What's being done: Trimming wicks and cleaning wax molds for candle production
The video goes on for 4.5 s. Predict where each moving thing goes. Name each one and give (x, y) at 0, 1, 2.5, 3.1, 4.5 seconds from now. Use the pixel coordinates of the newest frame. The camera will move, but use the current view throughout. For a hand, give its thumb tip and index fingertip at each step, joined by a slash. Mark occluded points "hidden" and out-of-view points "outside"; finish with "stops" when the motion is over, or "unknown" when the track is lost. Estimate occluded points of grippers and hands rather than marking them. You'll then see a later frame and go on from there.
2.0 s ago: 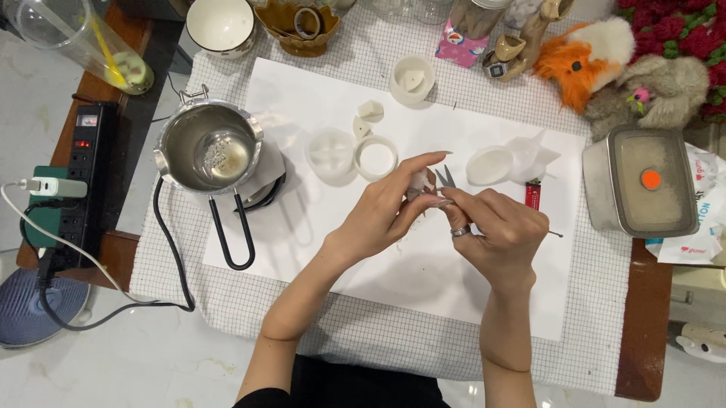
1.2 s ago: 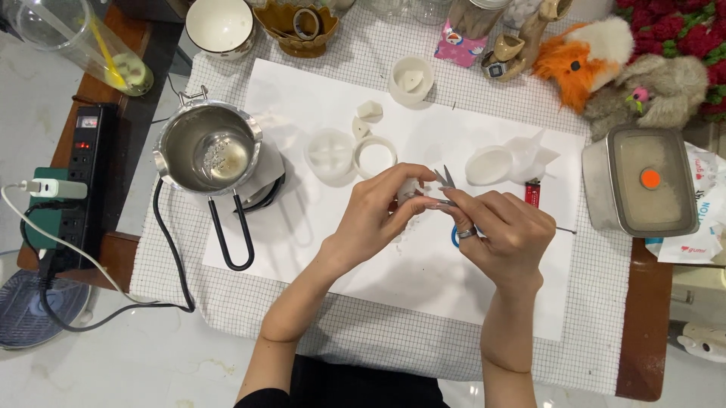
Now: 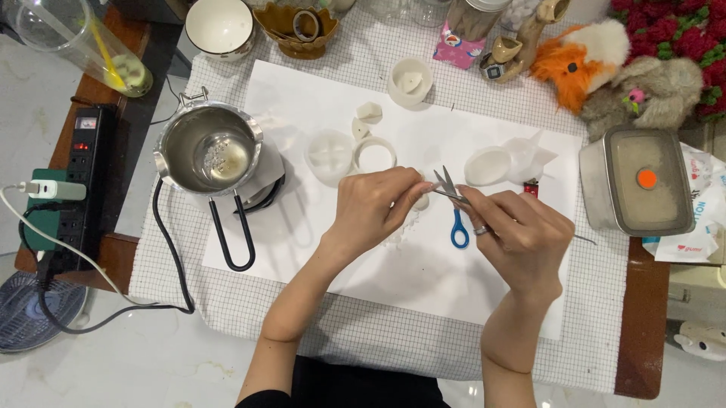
small white wax piece: hidden (421, 196) hidden (385, 200) (419, 206)
thin metal carving tool: (508, 213) (503, 227) (469, 234) (496, 212) (514, 229)
left hand: (429, 180)/(418, 189) (432, 211)/(443, 188) (426, 228)/(421, 221) (412, 204)/(407, 182) (431, 224)/(427, 203)
right hand: (467, 196)/(468, 192) (478, 216)/(470, 209) (432, 221)/(426, 230) (479, 207)/(470, 185) (477, 217)/(473, 218)

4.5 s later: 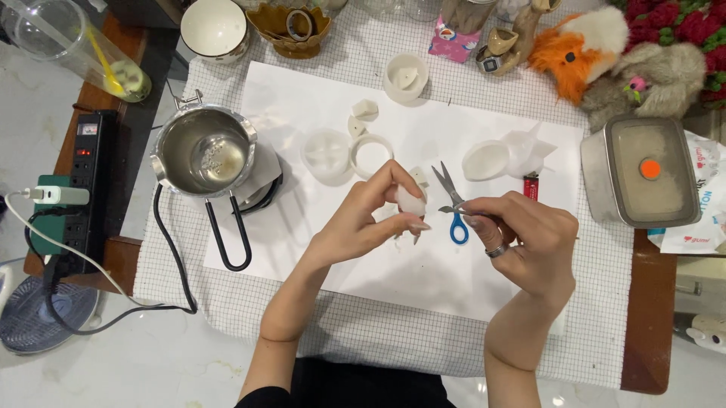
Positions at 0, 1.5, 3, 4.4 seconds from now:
small white wax piece: (410, 202) (384, 218) (391, 224) hidden
left hand: (422, 219)/(418, 198) (360, 196)/(390, 211) (431, 244)/(398, 222) (424, 224)/(399, 220)
right hand: (469, 211)/(465, 212) (400, 225)/(387, 218) (411, 238)/(396, 220) (417, 220)/(408, 201)

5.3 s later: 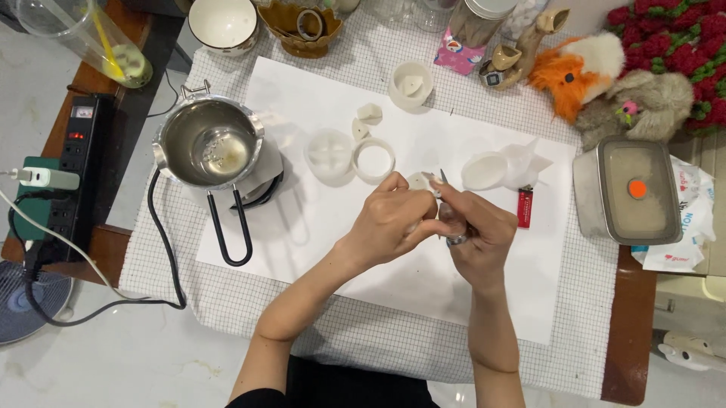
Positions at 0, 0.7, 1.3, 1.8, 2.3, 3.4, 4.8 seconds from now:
small white wax piece: hidden (392, 210) (408, 257) (358, 294) (360, 278) (389, 290) (436, 188)
thin metal carving tool: (476, 223) (465, 240) (431, 266) (406, 285) (392, 280) hidden (492, 223)
left hand: (450, 226)/(424, 221) (434, 256)/(408, 208) (408, 264)/(380, 206) (355, 329)/(356, 255) (307, 361)/(325, 364) (397, 288)/(386, 256) (425, 180)/(456, 186)
right hand: (435, 211)/(439, 184) (436, 226)/(438, 201) (459, 306)/(440, 285) (371, 300)/(360, 261) (348, 284)/(354, 270) (391, 284)/(393, 277) (461, 216)/(459, 182)

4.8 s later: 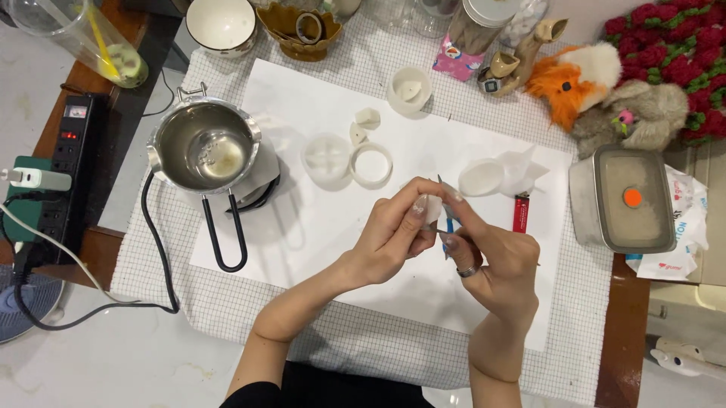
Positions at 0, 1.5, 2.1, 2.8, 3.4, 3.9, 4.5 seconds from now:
small white wax piece: (430, 209) (422, 228) (417, 210) (418, 219) (424, 228) (416, 206) (415, 207)
thin metal carving tool: (484, 243) hidden (477, 246) (469, 240) (468, 234) (467, 228) (464, 226)
left hand: (419, 201)/(450, 207) (444, 243)/(427, 232) (446, 245)/(423, 215) (442, 238)/(421, 218) (445, 244)/(426, 229) (447, 234)/(421, 210) (438, 224)/(419, 208)
right hand: (455, 234)/(453, 202) (452, 231)/(432, 231) (448, 237)/(442, 207) (439, 241)/(434, 212) (444, 241)/(434, 226) (439, 221)/(430, 202) (440, 221)/(428, 196)

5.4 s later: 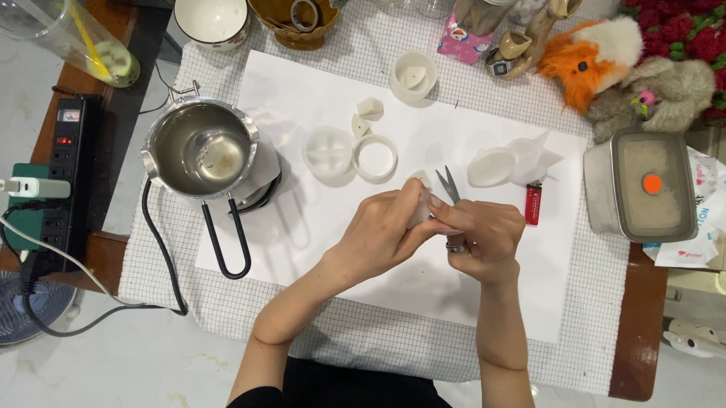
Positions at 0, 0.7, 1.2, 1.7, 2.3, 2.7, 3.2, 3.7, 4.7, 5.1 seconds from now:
small white wax piece: (421, 209) (422, 207) (420, 208) (394, 184) (409, 196) (403, 195) (404, 190) (415, 217) (425, 221) (424, 220)
left hand: (452, 223)/(426, 211) (451, 221)/(426, 212) (449, 231)/(423, 211) (408, 204)/(403, 199) (441, 243)/(417, 205) (438, 238)/(413, 206) (420, 231)/(414, 202) (433, 243)/(420, 218) (446, 240)/(424, 227) (446, 238)/(425, 225)
right hand: (436, 214)/(429, 201) (449, 208)/(431, 209) (432, 216)/(433, 214) (456, 218)/(443, 182) (454, 221)/(440, 194) (452, 219)/(441, 199) (452, 215)/(450, 184) (437, 238)/(429, 209) (447, 232)/(435, 216) (447, 220)/(434, 220)

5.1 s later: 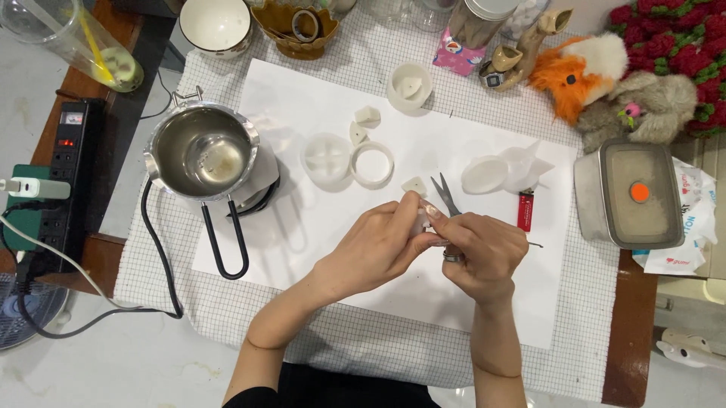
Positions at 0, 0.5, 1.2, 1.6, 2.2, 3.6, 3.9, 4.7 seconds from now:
small white wax piece: (420, 221) (418, 217) (393, 193) (396, 193) (411, 207) (424, 216) stops
thin metal carving tool: (480, 236) (475, 233) (489, 218) (484, 224) (478, 232) (495, 238) stops
left hand: (441, 238)/(421, 226) (442, 233)/(423, 220) (431, 221)/(403, 204) (425, 225)/(404, 203) (430, 236)/(420, 206) (442, 236)/(431, 219) (447, 260)/(428, 222) (449, 244)/(425, 219)
right hand: (442, 222)/(429, 221) (440, 216)/(428, 210) (468, 210)/(459, 183) (456, 203)/(446, 176) (435, 228)/(429, 199) (467, 227)/(457, 210) (450, 231)/(444, 204) (460, 221)/(451, 202)

